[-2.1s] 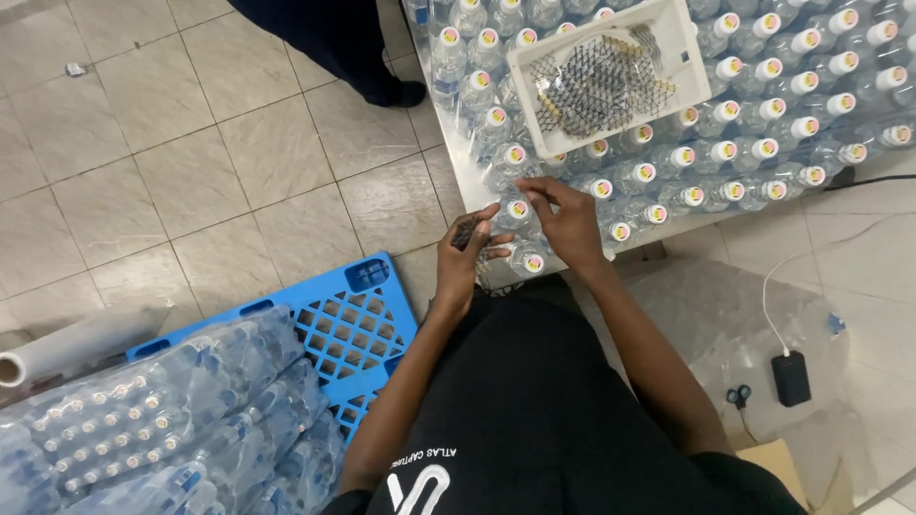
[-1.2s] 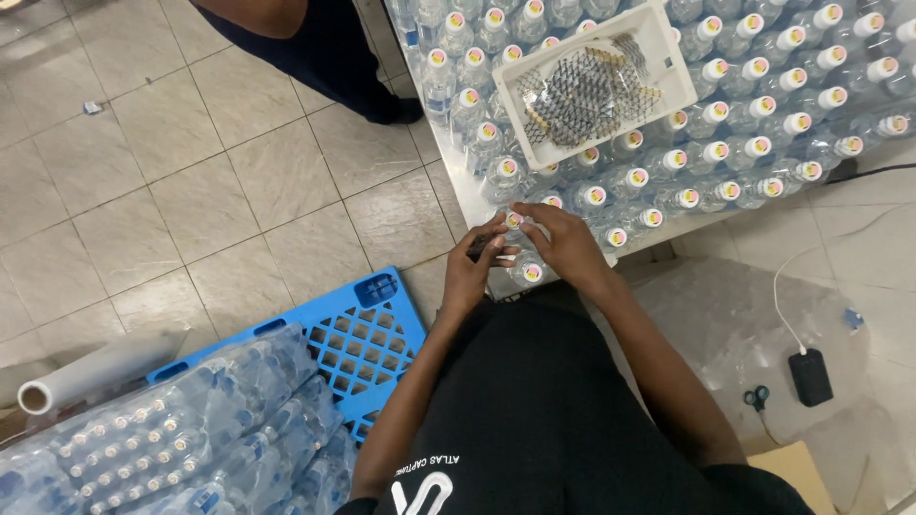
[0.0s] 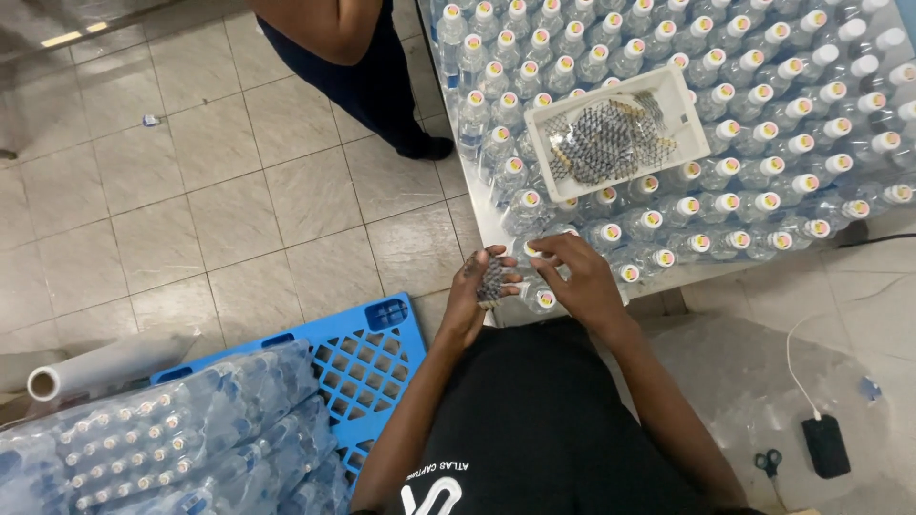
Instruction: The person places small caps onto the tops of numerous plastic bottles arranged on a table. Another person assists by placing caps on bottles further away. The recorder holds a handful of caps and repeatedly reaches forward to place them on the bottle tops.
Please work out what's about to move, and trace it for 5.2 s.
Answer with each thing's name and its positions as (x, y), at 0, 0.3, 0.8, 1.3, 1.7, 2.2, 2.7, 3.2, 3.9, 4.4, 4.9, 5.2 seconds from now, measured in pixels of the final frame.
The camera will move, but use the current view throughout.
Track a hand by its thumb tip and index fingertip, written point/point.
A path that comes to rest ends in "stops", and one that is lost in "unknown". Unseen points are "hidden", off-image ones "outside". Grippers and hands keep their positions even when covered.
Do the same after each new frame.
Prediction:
bunch of patterned plastic cap seals: (492, 279) (503, 288) (515, 296) (519, 291) (507, 285) (502, 287) (505, 288) (516, 289) (524, 294) (543, 281) (558, 277) (575, 274)
clear plastic cap seal: hidden (510, 270) (525, 268) (559, 253) (567, 218) (570, 234) stops
clear plastic cap seal: hidden hidden hidden hidden hidden hidden hidden hidden (581, 264) (614, 228) (611, 232) (607, 234)
left hand: (483, 252)/(503, 250) (483, 254)/(521, 251) (514, 266)/(529, 257) (523, 275)/(531, 267) (510, 270)/(519, 264) (505, 268)/(514, 263) (508, 271)/(517, 266) (517, 267)/(528, 264) (527, 277)/(536, 271) (540, 263)/(546, 258) (558, 256)/(561, 251) (576, 252)/(579, 248)
right hand: (532, 264)/(531, 246) (514, 283)/(510, 253) (523, 271)/(530, 240) (562, 256)/(570, 235) (567, 221)/(564, 210) (566, 241)/(572, 228) (564, 252)/(562, 221) (546, 270)/(557, 242) (580, 266)/(586, 247) (619, 229)/(614, 222) (614, 242)/(614, 215) (614, 247)/(605, 224)

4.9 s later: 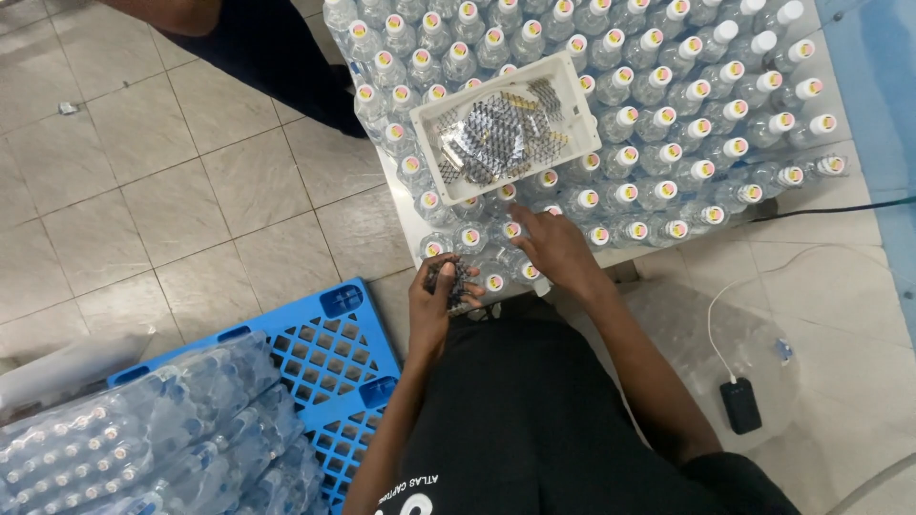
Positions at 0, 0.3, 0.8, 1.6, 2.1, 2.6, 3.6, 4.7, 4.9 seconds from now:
bunch of patterned plastic cap seals: (449, 283) (466, 279) (491, 277) (487, 267) (481, 270) (482, 275) (500, 276) (512, 271) (506, 271)
clear plastic cap seal: hidden hidden (508, 249) (564, 191) (556, 210) stops
left hand: (446, 264)/(454, 256) (463, 259)/(472, 251) (482, 247)/(498, 240) (491, 246)/(502, 240) (483, 249)/(493, 243) (486, 253)/(496, 246) (499, 250)/(516, 239) (529, 266)/(530, 252) (521, 266)/(524, 253)
right hand: (513, 241)/(512, 213) (516, 243)/(508, 220) (503, 260)/(505, 228) (567, 193)/(565, 179) (554, 217)/(556, 204) (549, 224)/(546, 204) (554, 226)/(544, 201) (605, 181)/(606, 167) (595, 181)/(592, 171)

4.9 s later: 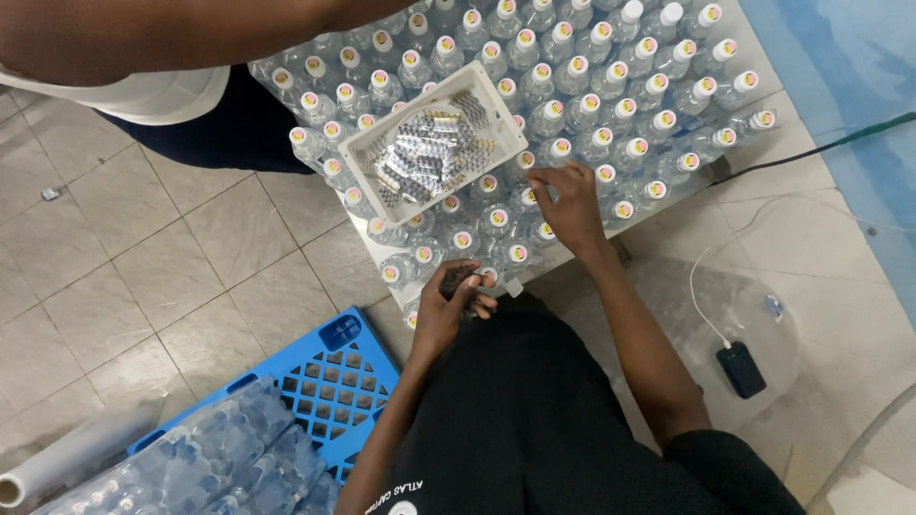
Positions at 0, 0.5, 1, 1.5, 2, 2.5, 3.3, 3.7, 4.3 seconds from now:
bunch of patterned plastic cap seals: (458, 285) (459, 283) (458, 281) (454, 283) (487, 280) (493, 272) (475, 263) stops
clear plastic cap seal: hidden hidden hidden hidden (492, 259) (514, 249) (570, 178) (569, 186) (565, 185)
left hand: (470, 278)/(474, 264) (472, 276)/(476, 263) (471, 275)/(475, 262) (469, 274)/(472, 262) (476, 262)/(484, 246) (502, 260)/(507, 247) (486, 251)/(489, 243) stops
right hand: (531, 182)/(527, 173) (532, 209)/(539, 191) (534, 211)/(525, 191) (535, 211)/(526, 188) (488, 271)/(490, 239) (516, 256)/(517, 226) (577, 179)/(568, 167) (569, 197)/(573, 180) (572, 199)/(560, 184)

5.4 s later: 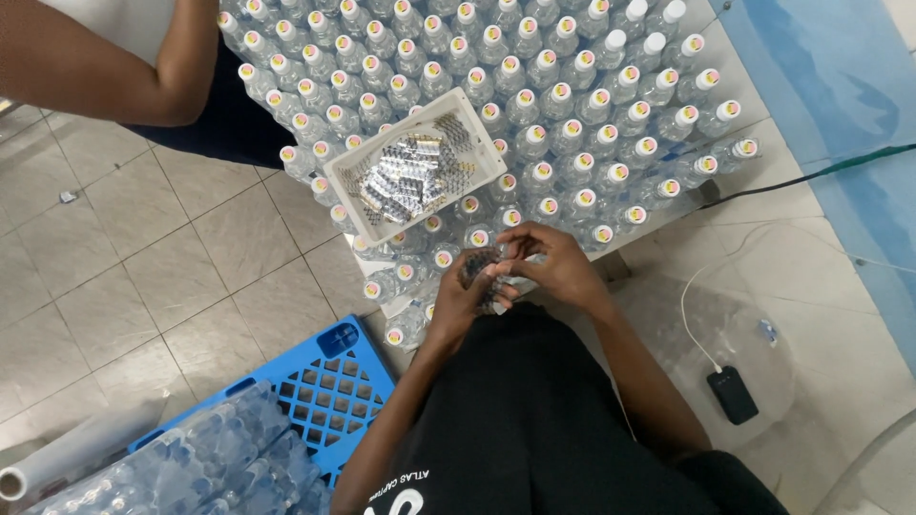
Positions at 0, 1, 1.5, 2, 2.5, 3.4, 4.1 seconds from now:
clear plastic cap seal: (501, 253) (534, 241) (589, 184) (590, 196) (585, 197) (587, 197) hidden
clear plastic cap seal: hidden hidden hidden hidden hidden (521, 254) (636, 157)
left hand: (493, 262)/(496, 252) (499, 278)/(500, 265) (503, 281)/(502, 268) (507, 280)/(506, 267) (502, 282)/(503, 269) (512, 275)/(506, 261) (516, 266)/(515, 256)
right hand: (495, 269)/(497, 235) (539, 252)/(537, 232) (585, 187)/(585, 172) (588, 208)/(593, 189) (587, 213)/(576, 195) (526, 261)/(525, 238) (633, 157)/(635, 140)

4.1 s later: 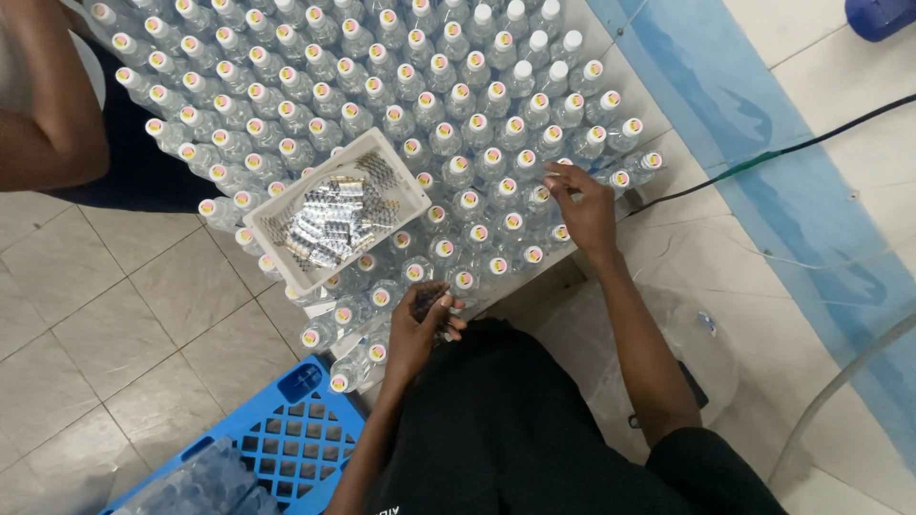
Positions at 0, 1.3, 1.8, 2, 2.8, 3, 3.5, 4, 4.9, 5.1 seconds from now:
bunch of patterned plastic cap seals: (429, 305) (452, 299) (420, 313) (401, 325) (430, 313) (454, 289) (476, 271) (461, 285) (451, 295) (448, 294)
clear plastic cap seal: (548, 179) (541, 191) (527, 198) (527, 198) hidden hidden hidden hidden hidden hidden
clear plastic cap seal: hidden hidden (436, 293) (425, 310) (463, 290) (478, 272) (524, 225) (565, 149) (561, 166) (561, 166)
left hand: (445, 297)/(446, 286) (448, 281)/(455, 264) (428, 301)/(436, 292) (413, 319)/(420, 309) (457, 306)/(454, 295) (478, 283)/(465, 273) (499, 263)/(493, 259) (482, 274)/(477, 267) (468, 282)/(463, 274) (466, 282)/(462, 272)
right hand: (546, 179)/(546, 163) (542, 205)/(534, 173) (432, 307)/(433, 276) (421, 321)/(427, 295) (468, 284)/(471, 267) (478, 270)/(480, 253) (526, 237)/(524, 214) (565, 150)/(562, 138) (565, 183)/(554, 164) (566, 185)/(555, 165)

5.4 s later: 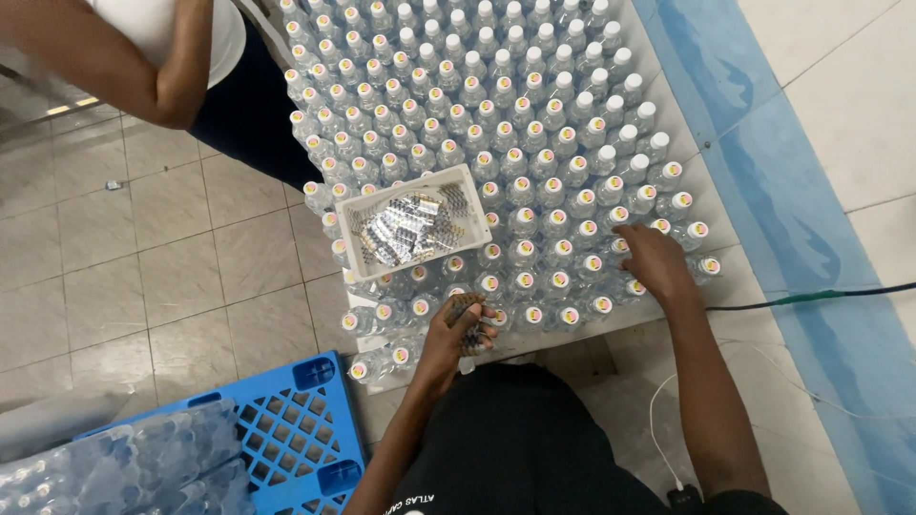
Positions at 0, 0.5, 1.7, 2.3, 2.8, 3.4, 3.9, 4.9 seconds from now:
bunch of patterned plastic cap seals: (468, 320) (456, 324) (434, 348) (498, 341) (517, 334) (502, 332) (483, 342) (481, 333)
clear plastic cap seal: hidden hidden (466, 330) (528, 317) (557, 317) (696, 202) (687, 205) (695, 200)
left hand: (477, 304)/(483, 298) (456, 312)/(468, 295) (449, 351)/(459, 337) (519, 324)/(518, 315) (537, 318)/(532, 313) (514, 313)/(510, 310) (492, 319)/(488, 315) (487, 317)/(483, 312)
right hand: (622, 266)/(615, 235) (615, 255)/(611, 239) (467, 323)/(470, 310) (536, 316)/(546, 299) (564, 320)/(573, 302) (699, 215)/(695, 196) (683, 217)/(676, 200) (688, 203)/(691, 204)

